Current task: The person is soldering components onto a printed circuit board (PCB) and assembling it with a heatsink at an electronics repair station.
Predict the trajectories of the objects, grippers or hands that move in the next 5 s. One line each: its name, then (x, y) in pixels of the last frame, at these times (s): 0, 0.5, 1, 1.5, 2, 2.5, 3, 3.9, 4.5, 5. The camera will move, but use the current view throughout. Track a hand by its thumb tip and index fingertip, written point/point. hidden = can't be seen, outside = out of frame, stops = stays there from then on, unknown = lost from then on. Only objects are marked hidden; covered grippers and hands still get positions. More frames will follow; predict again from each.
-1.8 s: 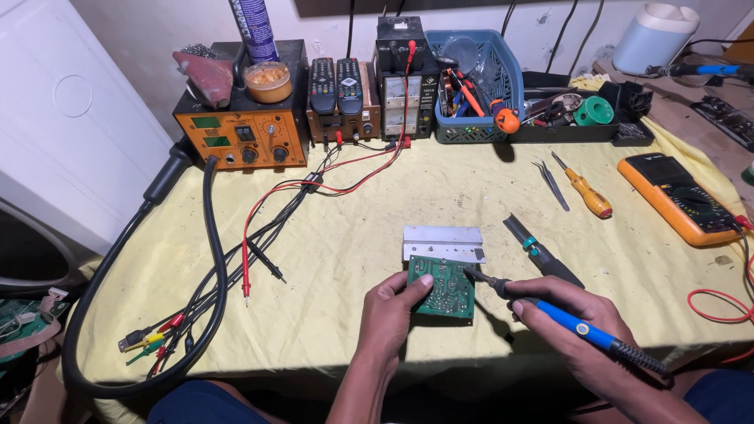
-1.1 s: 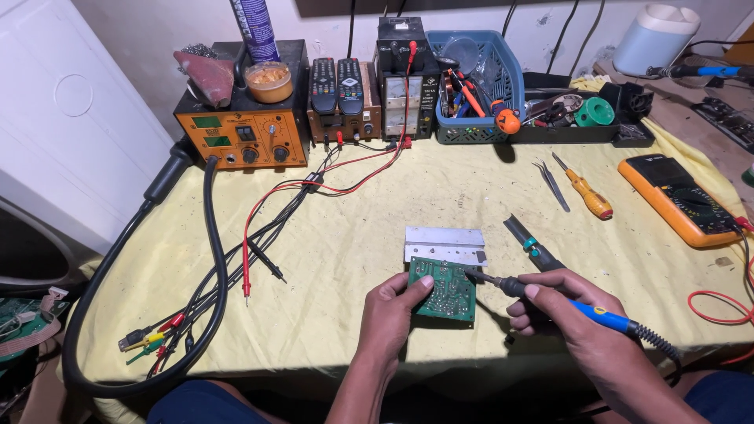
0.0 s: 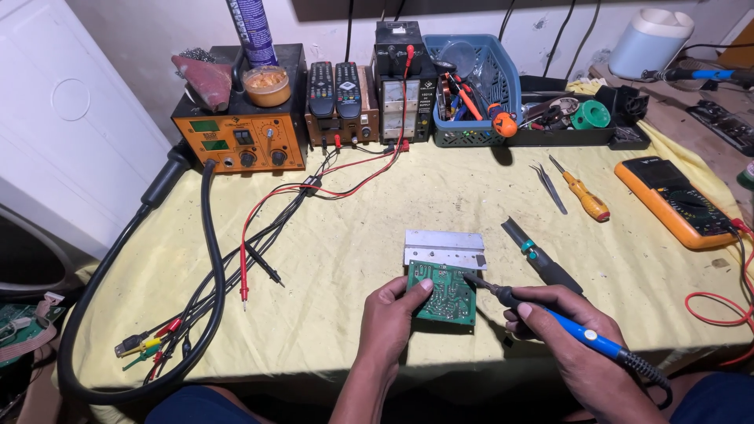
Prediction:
blue-handled soldering iron: (565, 324) (566, 322) (567, 322) (571, 318) (578, 306) (581, 297) (582, 299) (574, 302) (566, 306) (572, 311)
right hand: (524, 305)/(509, 291) (522, 302)/(508, 291) (526, 302)/(510, 292) (529, 297)/(512, 292) (536, 288)/(520, 284) (538, 285)/(525, 281) (541, 286)/(525, 281) (531, 289)/(513, 284) (522, 293)/(508, 287) (529, 291)/(511, 288)

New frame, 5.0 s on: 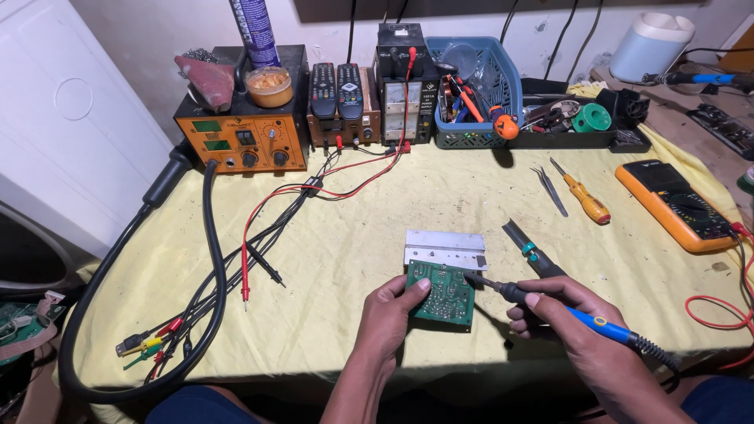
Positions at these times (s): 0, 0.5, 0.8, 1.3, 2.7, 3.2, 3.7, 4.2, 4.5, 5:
blue-handled soldering iron: (573, 313) (570, 315) (566, 315) (571, 320) (570, 323) (570, 320) (573, 290) stops
right hand: (530, 293)/(511, 290) (524, 299)/(510, 291) (521, 297)/(507, 290) (529, 298)/(513, 295) (527, 300)/(514, 297) (528, 298)/(512, 295) (529, 279)/(515, 280) stops

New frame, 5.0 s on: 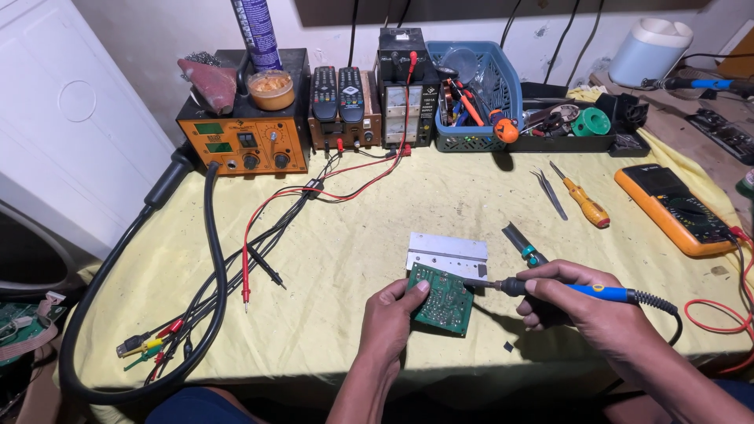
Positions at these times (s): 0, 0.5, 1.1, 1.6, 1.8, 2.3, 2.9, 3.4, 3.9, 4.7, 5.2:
blue-handled soldering iron: (573, 291) (577, 306) (576, 314) (573, 319) (574, 320) (576, 313) (573, 312) (568, 313) (568, 327) (574, 313) (575, 312)
right hand: (530, 282)/(516, 283) (535, 291)/(518, 288) (534, 295)/(517, 294) (532, 298)/(517, 295) (532, 296)/(517, 295) (534, 286)/(524, 292) (533, 288)/(518, 288) (526, 294)/(511, 288) (528, 301)/(514, 295) (531, 291)/(518, 288) (529, 287)/(519, 290)

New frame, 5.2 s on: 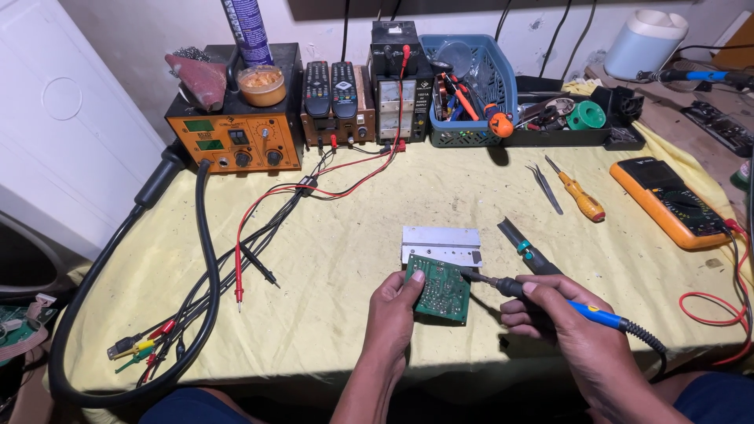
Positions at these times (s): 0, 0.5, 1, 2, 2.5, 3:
green printed circuit board: (438, 289) (439, 286) (435, 289) (394, 263) (370, 281) (369, 283)
blue-handled soldering iron: (570, 306) (570, 306) (601, 302) (626, 311) (639, 315) (650, 307)
aluminium heatsink: (442, 245) (442, 244) (443, 266) stops
left hand: (422, 272)/(433, 274) (421, 270)/(434, 278) (415, 274)/(429, 274) (392, 276)/(387, 260) (373, 304)/(377, 282) (387, 302)/(367, 276)
right hand: (524, 282)/(513, 285) (527, 285)/(514, 282) (572, 276)/(553, 269) (592, 297)/(588, 272) (600, 296)/(596, 271) (633, 281)/(609, 266)

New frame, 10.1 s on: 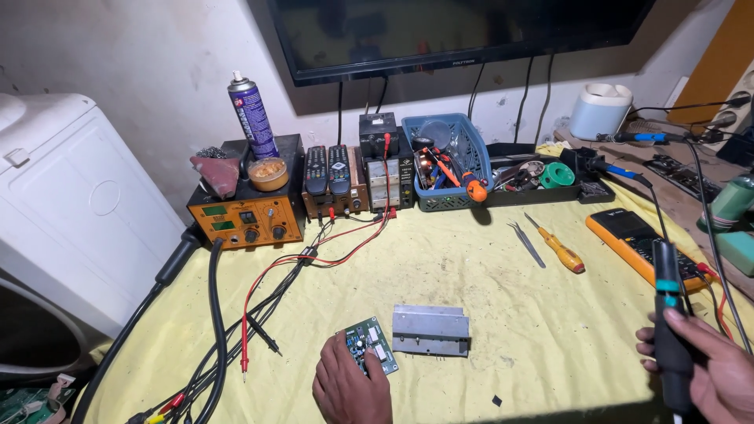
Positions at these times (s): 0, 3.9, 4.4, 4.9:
right hand: (671, 312)/(653, 313) outside/(753, 308) unknown

